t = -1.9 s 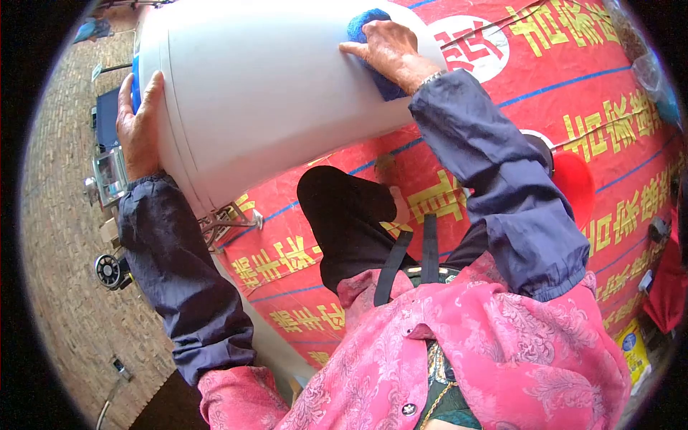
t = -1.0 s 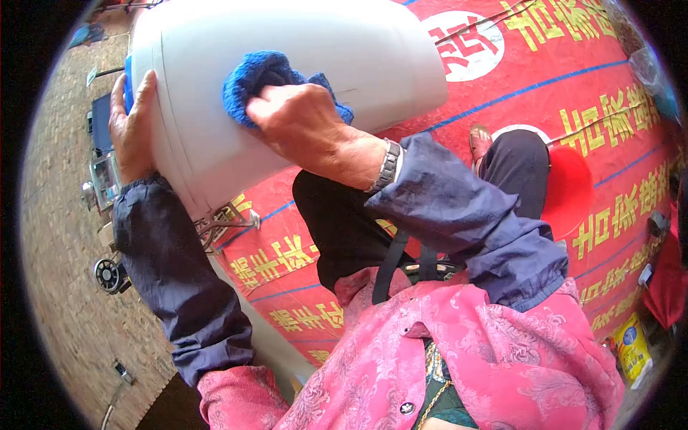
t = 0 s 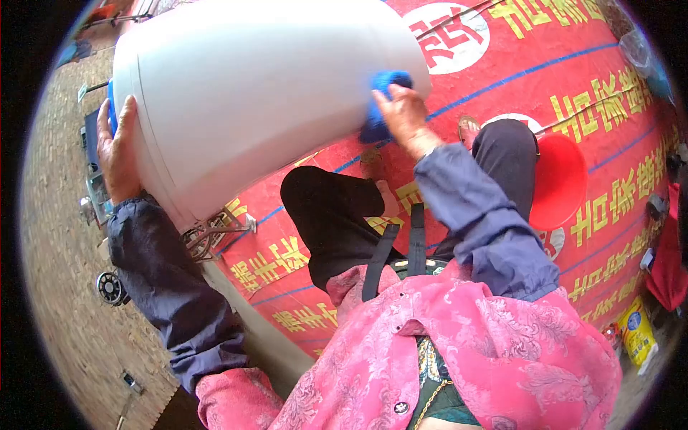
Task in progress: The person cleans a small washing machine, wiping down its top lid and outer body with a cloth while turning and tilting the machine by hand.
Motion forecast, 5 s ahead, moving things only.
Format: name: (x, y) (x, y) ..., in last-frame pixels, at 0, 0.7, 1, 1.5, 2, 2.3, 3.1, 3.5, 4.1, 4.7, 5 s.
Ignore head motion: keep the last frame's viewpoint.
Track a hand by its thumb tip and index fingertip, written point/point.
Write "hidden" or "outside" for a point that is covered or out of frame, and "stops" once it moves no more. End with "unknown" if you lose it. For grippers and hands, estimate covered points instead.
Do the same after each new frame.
small white washing machine with blue lid: (260, 99) (242, 100) (237, 108) (238, 114) (242, 111) (247, 109) (256, 109) (253, 100) (238, 101) (260, 103) (261, 107)
blue cloth: (383, 101) (257, 79) (323, 98) (298, 118) (255, 134) (228, 152) (237, 139) (301, 136) (224, 12) (393, 203) (405, 201)
left hand: (130, 97)/(117, 97) (130, 92)/(114, 93) (127, 95)/(112, 95) (128, 90)/(113, 89) (145, 75)/(125, 66) (149, 64)/(135, 49) (143, 54)/(112, 57) (141, 51)/(117, 58) (136, 50)/(119, 52) (136, 57)/(119, 59) (161, 41)/(113, 56)
right hand: (372, 93)/(387, 99) (270, 109)/(270, 109) (306, 102)/(318, 97) (280, 134)/(304, 128) (239, 164)/(267, 144) (215, 183)/(236, 169) (231, 172)/(252, 157) (281, 161)/(303, 153) (219, 23)/(223, 22) (387, 190)/(399, 190) (399, 201)/(414, 202)

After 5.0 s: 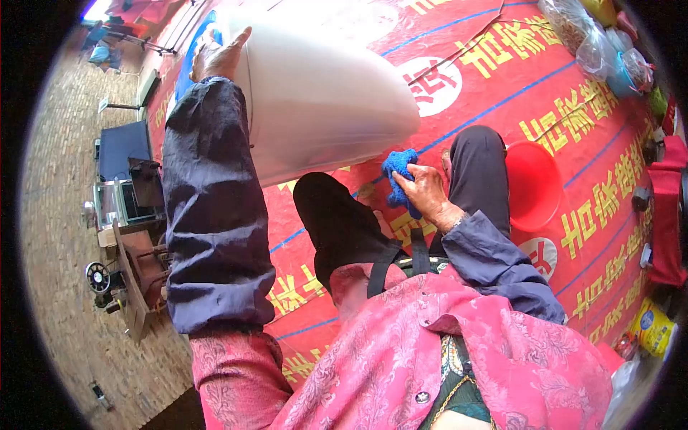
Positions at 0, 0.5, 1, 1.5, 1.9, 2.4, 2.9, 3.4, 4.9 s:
small white washing machine with blue lid: (296, 99) (300, 101) (290, 101) (304, 81) (300, 85) (300, 83) (303, 90) (303, 87) (279, 93)
blue cloth: (399, 176) (403, 179) (285, 57) (292, 73) (327, 45) (379, 52) (386, 68) (375, 49) (295, 75)
left hand: (248, 32)/(204, 32) (240, 35)/(210, 32) (236, 40)/(204, 38) (223, 52)/(202, 52) (207, 63)/(190, 62) (214, 59)/(196, 58) (209, 63)/(191, 64) (220, 50)/(199, 53) (219, 42)/(209, 38)
right hand: (394, 174)/(406, 179) (399, 177)/(412, 184) (285, 91)/(293, 86) (285, 116)/(279, 95) (322, 68)/(317, 54) (374, 61)/(378, 61) (374, 76)/(375, 72) (370, 55)/(374, 55) (283, 105)/(293, 101)

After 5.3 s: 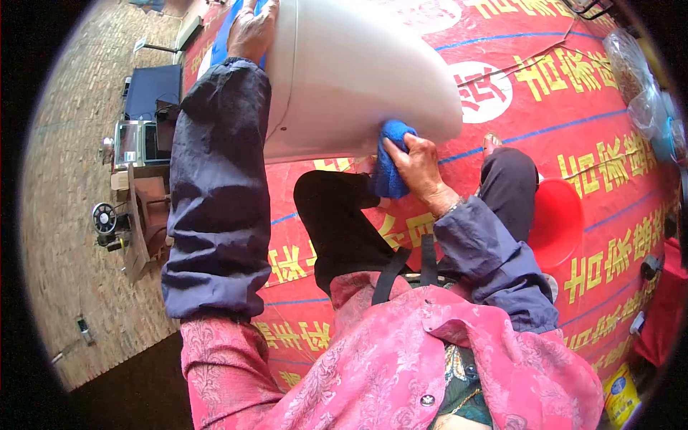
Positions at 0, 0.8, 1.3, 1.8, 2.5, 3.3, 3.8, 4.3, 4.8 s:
small white washing machine with blue lid: (328, 75) (343, 78) stops
blue cloth: (391, 155) (392, 105) (381, 87) (383, 85) (394, 94) (350, 56) (369, 102) (405, 112) (384, 101)
left hand: (269, 1)/outside outside outside (295, 2)/outside outside outside outside outside (290, 5)/(266, 1)
right hand: (386, 144)/(399, 149) (377, 97)/(394, 106) (355, 88)/(378, 88) (355, 84)/(383, 83) (371, 94)/(393, 98) (334, 86)/(336, 89) (350, 110)/(370, 106) (386, 113)/(400, 113) (362, 114)/(377, 117)

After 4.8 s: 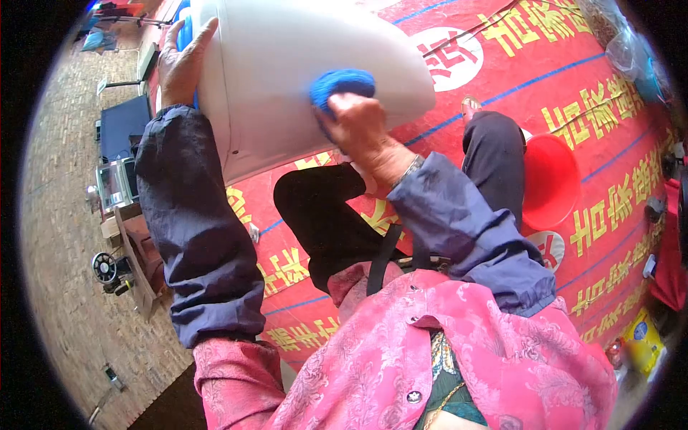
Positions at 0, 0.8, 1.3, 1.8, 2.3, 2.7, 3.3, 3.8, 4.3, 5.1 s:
small white washing machine with blue lid: (290, 81) (286, 84) (290, 79) (288, 79) (289, 87) (285, 86) (297, 75) (348, 50) (383, 36) (456, 31)
blue cloth: (338, 92) (315, 98) (261, 79) (365, 84) (379, 91) (321, 144) (370, 128) (424, 155) (441, 143) (439, 138)
left hand: (214, 21)/(193, 23) (211, 26)/(188, 22) (203, 31)/(188, 28) (189, 50)/(174, 45) (192, 46)/(178, 42) (202, 29)/(184, 27) (236, 2)/(209, 0) outside outside (499, 12)/outside
right hand: (316, 112)/(333, 111) (310, 136)/(310, 133) (242, 120)/(243, 117) (350, 74)/(363, 75) (366, 87)/(380, 87) (307, 152)/(322, 149) (352, 137)/(367, 134) (414, 150)/(423, 152) (432, 140)/(439, 147) (432, 139)/(437, 143)

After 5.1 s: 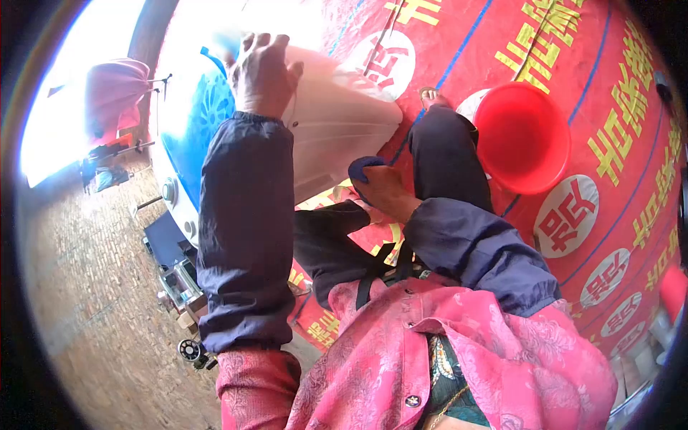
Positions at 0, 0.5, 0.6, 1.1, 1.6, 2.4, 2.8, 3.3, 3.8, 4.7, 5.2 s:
small white washing machine with blue lid: (274, 118) (282, 119) (284, 119) (285, 120) (268, 139) (242, 164) (236, 169) (230, 174) (238, 168) stops
blue cloth: (363, 174) (366, 175) (366, 175) (368, 174) (342, 111) (300, 218) (278, 204) (326, 197) (352, 235) (359, 220) (358, 222)
left hand: (294, 61)/(280, 38) (313, 94)/(314, 80) (313, 94)/(316, 81) (315, 86)/(319, 79) (245, 159)/(225, 138) (228, 161)/(219, 148) (218, 163)/(219, 148) (233, 165)/(219, 155) (259, 174)/(233, 172) stops
right hand: (355, 181)/(366, 179) (355, 183)/(365, 182) (356, 183)/(366, 182) (357, 182)/(368, 181) (321, 102)/(342, 101) (296, 198)/(311, 187) (256, 204)/(267, 189) (307, 189)/(324, 184) (346, 226)/(355, 220) (349, 217)/(357, 213) (349, 217)/(362, 220)

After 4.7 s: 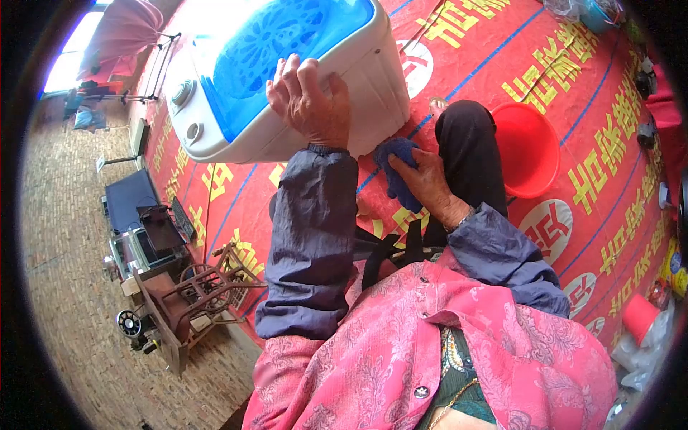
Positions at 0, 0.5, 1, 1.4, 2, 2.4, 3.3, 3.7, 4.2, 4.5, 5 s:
small white washing machine with blue lid: (294, 75) (294, 75) (293, 76) (284, 83) (284, 83) (284, 83) (284, 88) (287, 85) (288, 82) (288, 79) (293, 70)
blue cloth: (398, 168) (400, 167) (401, 169) (399, 135) (295, 162) (350, 77) (318, 122) (390, 143) (362, 149) (402, 164) (398, 178)
left hand: (331, 76)/(316, 62) (332, 77)/(316, 64) (330, 77)/(316, 63) (268, 123)/(255, 108) (227, 169)/(217, 163) (204, 173)/(202, 173) (203, 133)/(195, 136) (205, 134)/(196, 132) (203, 132)/(195, 131) (213, 138)/(178, 162) (335, 77)/(312, 60)
right hand: (391, 160)/(394, 163) (395, 157)/(400, 168) (396, 159)/(402, 165) (392, 121)/(400, 120) (272, 159)/(286, 151) (335, 50)/(345, 59) (298, 110)/(317, 110) (378, 122)/(383, 118) (354, 132)/(364, 121) (395, 156)/(403, 153) (394, 171)/(405, 173)

